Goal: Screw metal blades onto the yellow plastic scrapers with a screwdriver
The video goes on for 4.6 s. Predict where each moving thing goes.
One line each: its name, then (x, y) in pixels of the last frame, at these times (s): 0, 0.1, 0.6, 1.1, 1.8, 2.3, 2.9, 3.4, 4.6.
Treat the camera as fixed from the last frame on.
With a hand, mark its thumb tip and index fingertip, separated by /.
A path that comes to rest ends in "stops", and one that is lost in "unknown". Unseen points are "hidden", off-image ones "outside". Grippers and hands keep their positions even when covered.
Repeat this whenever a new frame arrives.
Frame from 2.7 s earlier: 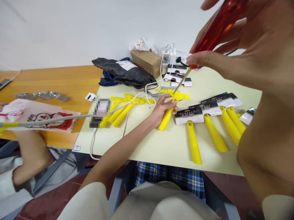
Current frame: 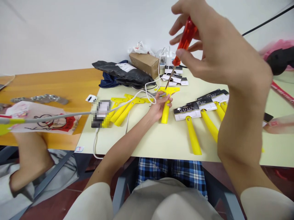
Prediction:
yellow plastic scraper: (167, 105) (167, 105) (167, 105) (167, 105) (167, 105) (167, 105) (167, 105) (167, 106) (173, 107)
left hand: (172, 97)/(164, 93) (171, 97)/(164, 93) (171, 97)/(164, 93) (171, 97)/(164, 93) (171, 97)/(164, 93) (173, 98)/(165, 93) (172, 97)/(163, 92) (173, 98)/(164, 93) (177, 94)/(168, 92)
right hand: (182, 55)/(165, 19) (180, 55)/(168, 29) (178, 59)/(174, 38) (180, 60)/(171, 38) (182, 60)/(177, 38) (176, 61)/(174, 39) (177, 59)/(180, 32) (171, 66)/(180, 43) (278, 138)/(269, 99)

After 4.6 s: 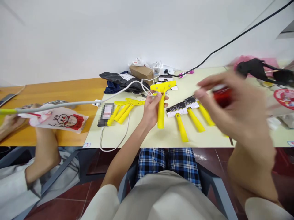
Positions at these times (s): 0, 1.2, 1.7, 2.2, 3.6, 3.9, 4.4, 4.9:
red-handled screwdriver: (224, 101) (177, 118) (177, 117) (175, 124) (180, 103) (181, 108) (171, 126) (167, 131)
yellow plastic scraper: (162, 102) (169, 104) (170, 108) (170, 112) (167, 84) (170, 88) (162, 119) (158, 129)
left hand: (163, 93)/(158, 92) (99, 123)/(101, 116) (100, 122)/(101, 116) (97, 122)/(98, 117) unknown
right hand: (193, 102)/(193, 89) (165, 118)/(165, 114) (169, 117)/(166, 114) (167, 126)/(168, 122) (170, 80)/(166, 89) (175, 82)/(166, 91) (160, 123)/(162, 118) (158, 129)/(160, 123)

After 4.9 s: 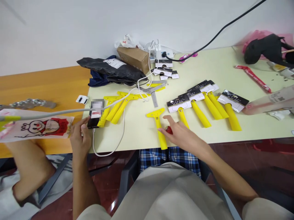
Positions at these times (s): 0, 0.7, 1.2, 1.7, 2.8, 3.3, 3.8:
red-handled screwdriver: (170, 131) (187, 78) (185, 82) (172, 80) (159, 97) (160, 98) (160, 99)
yellow plastic scraper: (159, 127) (159, 127) (159, 127) (159, 127) (147, 113) (139, 107) (141, 113)
metal blade: hidden hidden hidden (150, 89) (153, 103) hidden hidden
right hand: (160, 130)/(162, 121) (163, 88)/(165, 82) (166, 95)/(164, 89) (159, 89)/(157, 85) (158, 105)/(159, 101) (152, 101)/(149, 104) (148, 105)/(148, 107)

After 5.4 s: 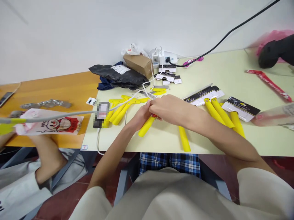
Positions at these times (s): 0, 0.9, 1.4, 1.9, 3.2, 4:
red-handled screwdriver: (156, 115) (163, 100) (234, 45) outside (158, 97) (156, 100)
yellow plastic scraper: (149, 122) (149, 118) (171, 78) (204, 69) (156, 120) (156, 122)
metal blade: hidden (150, 94) (207, 48) outside (149, 97) (148, 102)
left hand: (150, 99)/(160, 106) (135, 100)/(156, 111) (99, 122)/(103, 117) (93, 127)/(91, 121) (90, 127)/(95, 121) (109, 128)/(110, 123)
right hand: (157, 109)/(158, 115) (163, 105)/(163, 105) (198, 59)/(215, 57) (241, 33)/(289, 17) (156, 102)/(157, 100) (158, 102)/(156, 102)

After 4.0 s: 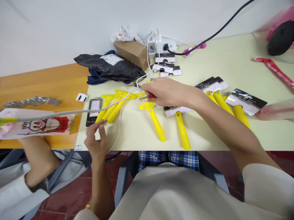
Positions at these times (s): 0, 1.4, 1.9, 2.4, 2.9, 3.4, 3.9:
red-handled screwdriver: (153, 94) (193, 53) (187, 57) (156, 86) (157, 84) (154, 88) (174, 69)
yellow plastic scraper: (154, 119) (167, 95) (165, 96) (155, 114) (143, 113) (141, 111) (148, 96)
metal blade: (144, 97) (170, 57) (166, 60) (144, 87) (145, 86) (143, 89) (150, 72)
left hand: (102, 127)/(103, 122) (90, 130)/(92, 124) (81, 131)/(82, 125) (124, 123)/(122, 118) (151, 111)/(136, 94) (150, 113)/(133, 95) (159, 101)/(135, 76)
right hand: (155, 96)/(153, 97) (174, 69)/(185, 62) (171, 71)/(179, 65) (155, 91)/(161, 90) (147, 95)/(160, 93) (142, 96)/(157, 98) (149, 84)/(179, 82)

